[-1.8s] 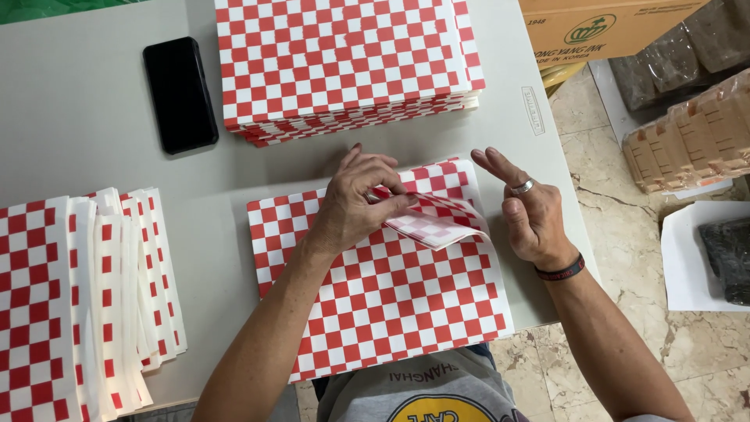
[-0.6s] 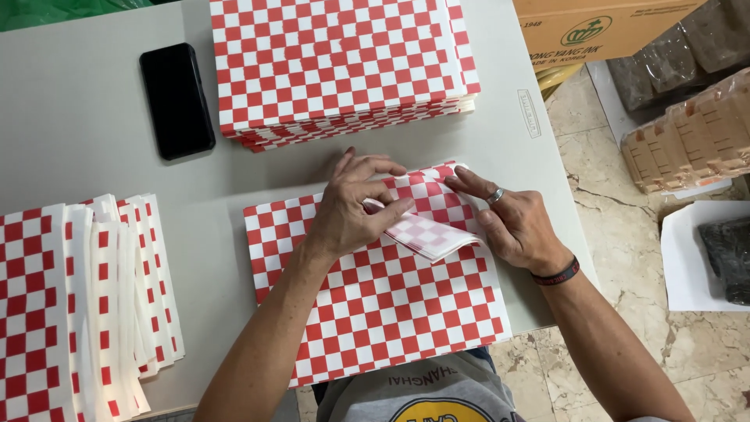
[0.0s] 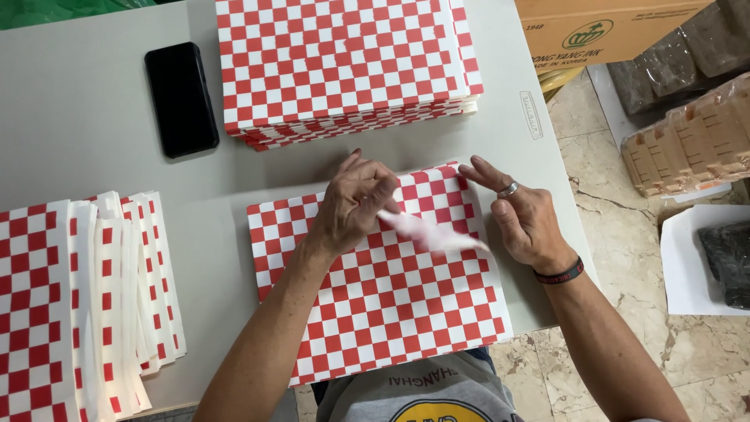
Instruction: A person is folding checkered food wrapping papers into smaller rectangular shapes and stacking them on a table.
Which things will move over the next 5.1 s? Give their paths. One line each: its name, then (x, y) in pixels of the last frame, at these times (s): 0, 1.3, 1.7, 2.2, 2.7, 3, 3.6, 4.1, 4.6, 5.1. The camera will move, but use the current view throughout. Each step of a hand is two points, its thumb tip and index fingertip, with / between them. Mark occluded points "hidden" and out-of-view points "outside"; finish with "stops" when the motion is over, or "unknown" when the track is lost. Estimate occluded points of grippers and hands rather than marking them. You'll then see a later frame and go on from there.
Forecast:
left hand: (397, 182)/(397, 214) (412, 210)/(405, 200) (405, 189)/(396, 218) (410, 202)/(393, 212) (412, 207)/(397, 208) (406, 189)/(389, 218) (414, 204)/(392, 214) (416, 198)/(394, 209) (413, 204)/(391, 215) (414, 211)/(405, 199)
right hand: (500, 204)/(477, 158) (491, 213)/(465, 165) (491, 202)/(470, 162) (488, 210)/(465, 167) (502, 200)/(475, 160) (504, 193)/(491, 151) (480, 205)/(466, 167) (505, 209)/(481, 165) (490, 213)/(462, 175) (505, 210)/(482, 163)

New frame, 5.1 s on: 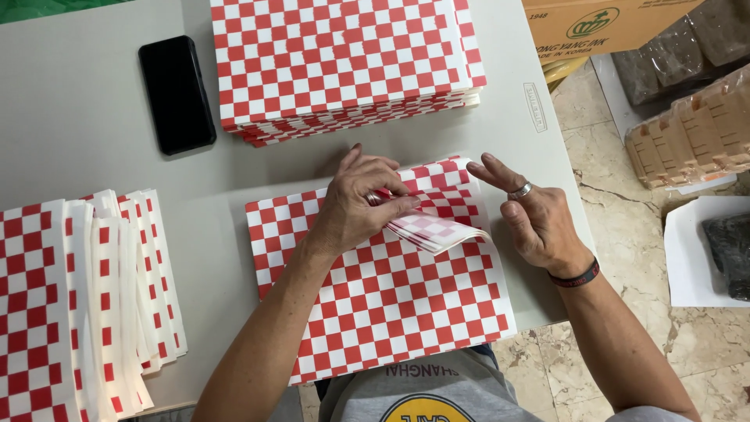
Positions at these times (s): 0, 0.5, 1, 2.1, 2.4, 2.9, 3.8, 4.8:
left hand: (417, 206)/(407, 194) (406, 201)/(403, 204) (419, 202)/(394, 208) (416, 201)/(403, 189) (412, 190)/(398, 209) (417, 202)/(403, 189) (418, 200)/(398, 205) (413, 199)/(416, 190)
right hand: (511, 205)/(486, 157) (511, 206)/(485, 159) (488, 206)/(463, 164) (503, 206)/(474, 157) (500, 205)/(476, 160) (502, 206)/(473, 159) (494, 212)/(465, 167) (512, 208)/(486, 158)

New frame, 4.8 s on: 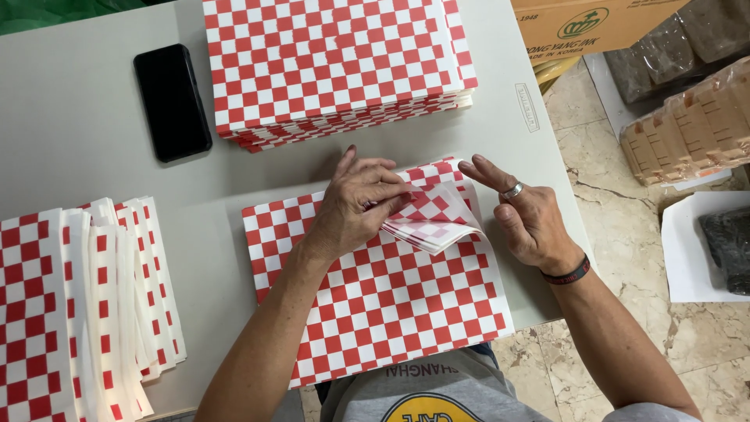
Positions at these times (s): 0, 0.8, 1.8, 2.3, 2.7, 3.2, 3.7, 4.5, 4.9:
left hand: (408, 200)/(411, 191) (407, 201)/(419, 187) (402, 193)/(415, 157) (396, 204)/(407, 199) (410, 202)/(389, 212) (416, 209)/(401, 165) (415, 203)/(396, 206) (418, 205)/(406, 194) (415, 205)/(397, 206)
right hand: (505, 206)/(478, 158) (464, 193)/(457, 201) (456, 241)/(454, 196) (472, 255)/(445, 213) (483, 201)/(458, 165) (503, 203)/(471, 156) (478, 212)/(449, 173) (496, 204)/(470, 156) (480, 208)/(456, 166)

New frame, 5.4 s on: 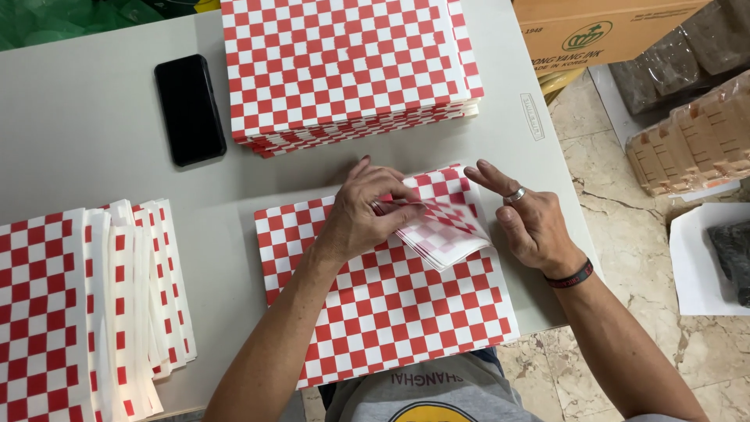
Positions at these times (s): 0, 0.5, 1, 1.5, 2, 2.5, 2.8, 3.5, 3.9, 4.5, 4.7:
left hand: (423, 212)/(415, 200) (423, 209)/(404, 212) (420, 201)/(407, 216) (421, 205)/(410, 202) (423, 200)/(404, 212) (419, 195)/(403, 208) (423, 200)/(402, 211) (418, 191)/(403, 216) (422, 204)/(407, 202) (421, 201)/(404, 210) (418, 202)/(404, 185)
right hand: (507, 208)/(483, 163) (486, 217)/(459, 178) (496, 205)/(474, 166) (506, 211)/(478, 164) (489, 210)/(465, 172) (509, 207)/(484, 164) (491, 209)/(467, 170) (496, 204)/(472, 166) (502, 211)/(475, 166) (489, 214)/(463, 174) (503, 205)/(480, 161)

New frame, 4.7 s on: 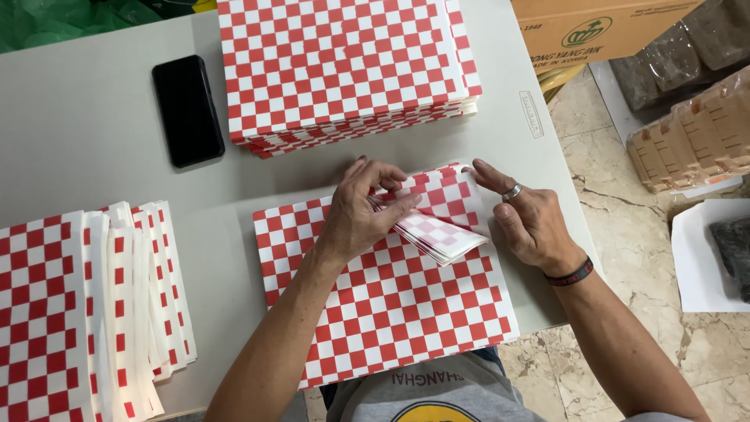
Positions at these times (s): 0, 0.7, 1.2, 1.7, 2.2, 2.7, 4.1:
left hand: (416, 201)/(402, 184) (421, 201)/(404, 198) (419, 192)/(398, 209) (417, 193)/(397, 213) (417, 198)/(407, 194) (420, 193)/(399, 210) (418, 201)/(400, 207)
right hand: (501, 204)/(478, 159) (498, 208)/(473, 164) (490, 209)/(464, 170) (497, 204)/(473, 166) (497, 208)/(472, 163) (490, 208)/(464, 170) (508, 206)/(482, 160)

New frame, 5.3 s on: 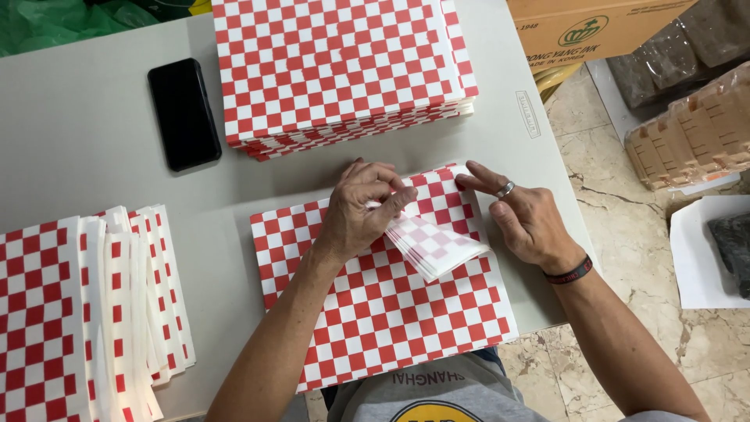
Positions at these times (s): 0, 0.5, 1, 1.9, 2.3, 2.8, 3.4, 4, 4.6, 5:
thin stack of red-and-white checkered papers: (383, 282) (387, 286) (390, 278) (389, 282) (386, 288) (393, 289) (396, 283) (400, 279) (394, 271) (390, 269)
left hand: (416, 194)/(396, 216) (417, 204)/(400, 207) (416, 191)/(397, 214) (422, 206)/(404, 207) (420, 210)/(409, 191) (412, 209)/(415, 201) (413, 210)/(414, 204) (416, 212)/(419, 205) (417, 213)/(414, 204) (416, 213)/(413, 203)
right hand: (498, 203)/(471, 164) (488, 221)/(461, 171) (495, 206)/(464, 172) (519, 197)/(494, 153) (498, 196)/(475, 160) (495, 193)/(466, 183) (475, 194)/(465, 203) (476, 194)/(467, 203) (473, 194)/(469, 203) (481, 198)/(474, 201)

